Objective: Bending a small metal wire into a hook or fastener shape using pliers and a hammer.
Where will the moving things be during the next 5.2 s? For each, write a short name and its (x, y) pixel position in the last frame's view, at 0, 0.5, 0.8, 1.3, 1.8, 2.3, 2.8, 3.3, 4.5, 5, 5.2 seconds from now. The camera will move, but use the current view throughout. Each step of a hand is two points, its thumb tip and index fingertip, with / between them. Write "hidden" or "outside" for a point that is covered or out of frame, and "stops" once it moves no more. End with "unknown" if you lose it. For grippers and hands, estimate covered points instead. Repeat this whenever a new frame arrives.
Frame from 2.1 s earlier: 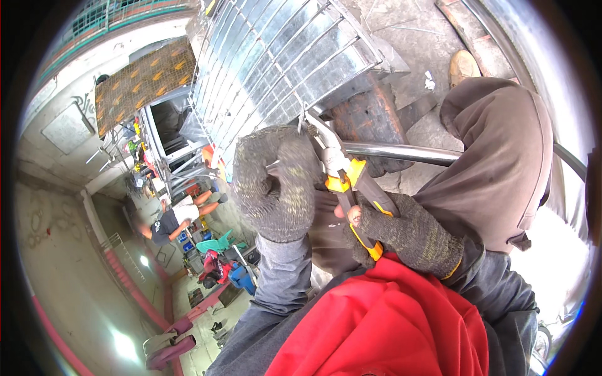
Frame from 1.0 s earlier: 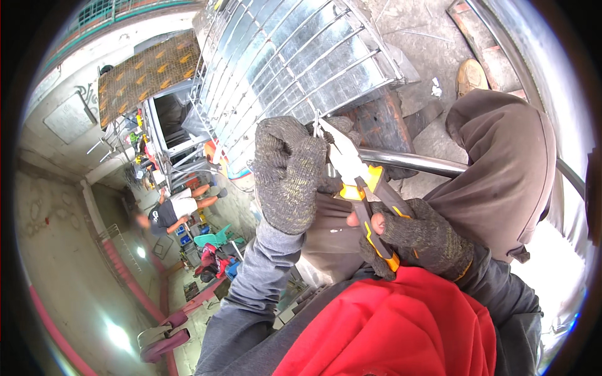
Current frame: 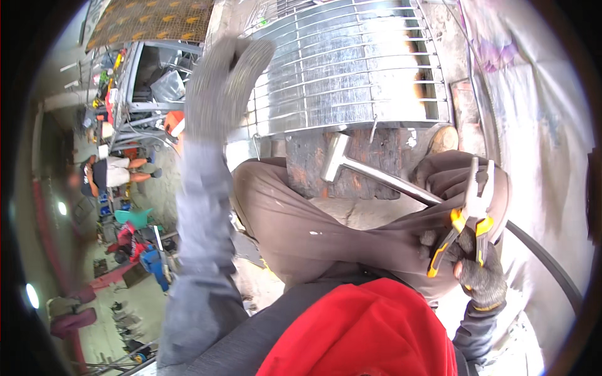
yellow and black pliers: (471, 220) (482, 196) (498, 195) (507, 188) (507, 187) (506, 187) (505, 185) (503, 188) (491, 69) (499, 52) (491, 50)
wire grill rack: (334, 68) (305, 62) (237, 136) (337, 196) (336, 199) (342, 194) (286, 146) (314, 57) (317, 62) (334, 59) (336, 59)
left hand: (276, 73)/(277, 53) (298, 30)/outside (196, 157)/(194, 118) (318, 280)/(328, 265) (322, 284)/(329, 270) (328, 283)/(332, 266) (205, 184)/(190, 141) outside (245, 94)/(237, 85) (246, 100)/(237, 82) (256, 98)/(250, 84)
right hand: (453, 267)/(446, 214) (478, 248)/(456, 193) (496, 240)/(475, 191) (507, 228)/(493, 182) (506, 230)/(494, 180) (508, 230)/(494, 179) (501, 226)/(484, 181) (497, 233)/(481, 181) (473, 89)/(472, 90) (480, 91)/(488, 60) (472, 84)/(473, 69)

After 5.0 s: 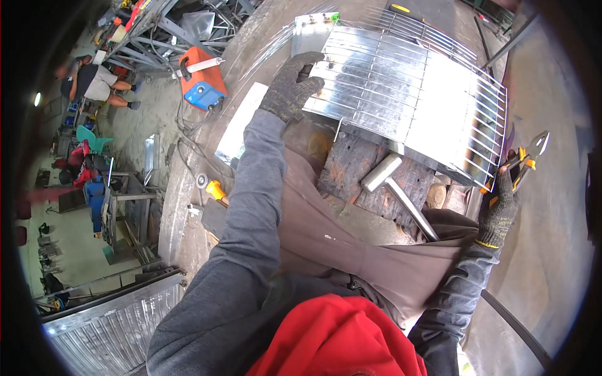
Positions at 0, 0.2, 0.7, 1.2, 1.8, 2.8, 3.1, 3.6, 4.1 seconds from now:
yellow and black pliers: (523, 160) (520, 157) (520, 156) (526, 163) (525, 162) (515, 192) (505, 184) (498, 176) (494, 179)
wire grill rack: (416, 97) (416, 98) (413, 94) (418, 90) (417, 87) (414, 97) (417, 84) (441, 103) (451, 107)
left hand: (324, 80)/(322, 58) (332, 84)/(332, 68) (324, 84)/(327, 68) (322, 73)/(320, 61) (310, 41)/(301, 30) (324, 50)/(310, 34) (463, 151)/(471, 140) (461, 158)/(463, 149) (461, 158)/(459, 147)
right hand: (498, 177)/(512, 160) (497, 171)/(500, 161) (495, 170)/(503, 158) (500, 170)/(507, 154) (502, 163)/(512, 154) (495, 196)/(498, 190) (487, 190)/(490, 184) (480, 188)/(481, 183) (480, 193)/(486, 180)

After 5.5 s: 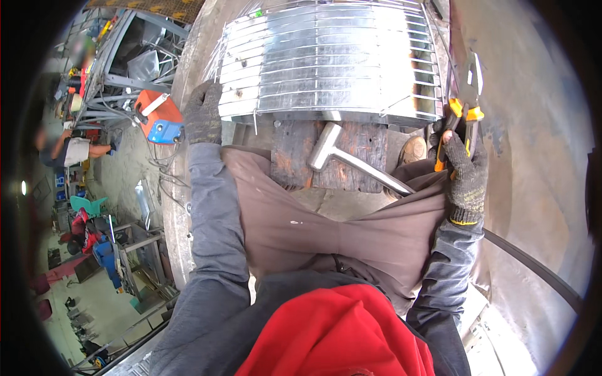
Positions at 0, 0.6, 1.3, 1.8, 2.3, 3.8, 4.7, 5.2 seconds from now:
yellow and black pliers: (464, 113) (471, 113) (466, 111) (453, 106) (451, 104) (356, 171) (360, 173) (365, 175)
wire grill rack: (320, 61) (324, 63) (321, 59) (334, 45) (346, 55) (349, 60) stops
left hand: (216, 86)/(213, 84) (225, 95)/(216, 85) (248, 121)/(251, 101) (392, 107)/(397, 94) (351, 122)/(356, 105) (356, 127)/(358, 112) (354, 116)/(354, 106) (358, 112)/(357, 106)
right hand: (447, 132)/(449, 116) (457, 133)/(455, 117) (448, 131)/(449, 120) (438, 131)/(438, 120) (438, 126)/(437, 112) (342, 218)/(342, 191) (353, 208)/(336, 191) (360, 223)/(342, 197)

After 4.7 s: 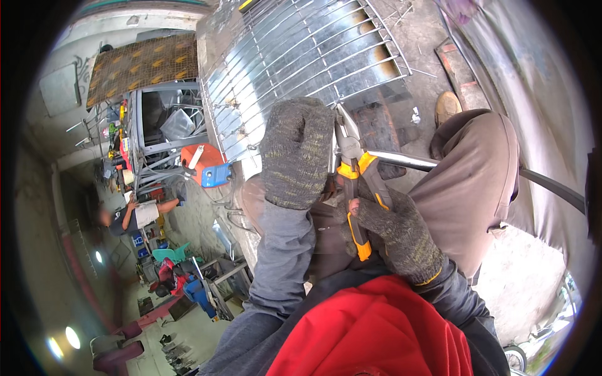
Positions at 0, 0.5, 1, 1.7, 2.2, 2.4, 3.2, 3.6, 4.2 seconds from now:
yellow and black pliers: (356, 167) (361, 168) (357, 170) (341, 170) (331, 171) (333, 171) (345, 170) (350, 167) (393, 173)
wire grill rack: (296, 62) (296, 62) (296, 62) (296, 62) (302, 58) (302, 56) (306, 60) (304, 55) (299, 77)
left hand: (320, 116)/(318, 106) (321, 111)/(323, 103) (326, 122)/(324, 114) (331, 118)/(317, 112) (324, 75)/(312, 56) (317, 83)/(312, 67) (313, 91)/(316, 73) (325, 83)/(317, 66) (327, 138)/(329, 130)
right hand: (353, 207)/(341, 192) (364, 221)/(347, 197) (355, 216)/(339, 194) (329, 204)/(315, 198) (323, 204)/(313, 208) (320, 206)/(310, 208) (347, 206)/(325, 210) (355, 213)/(335, 203) (389, 224)/(385, 202)

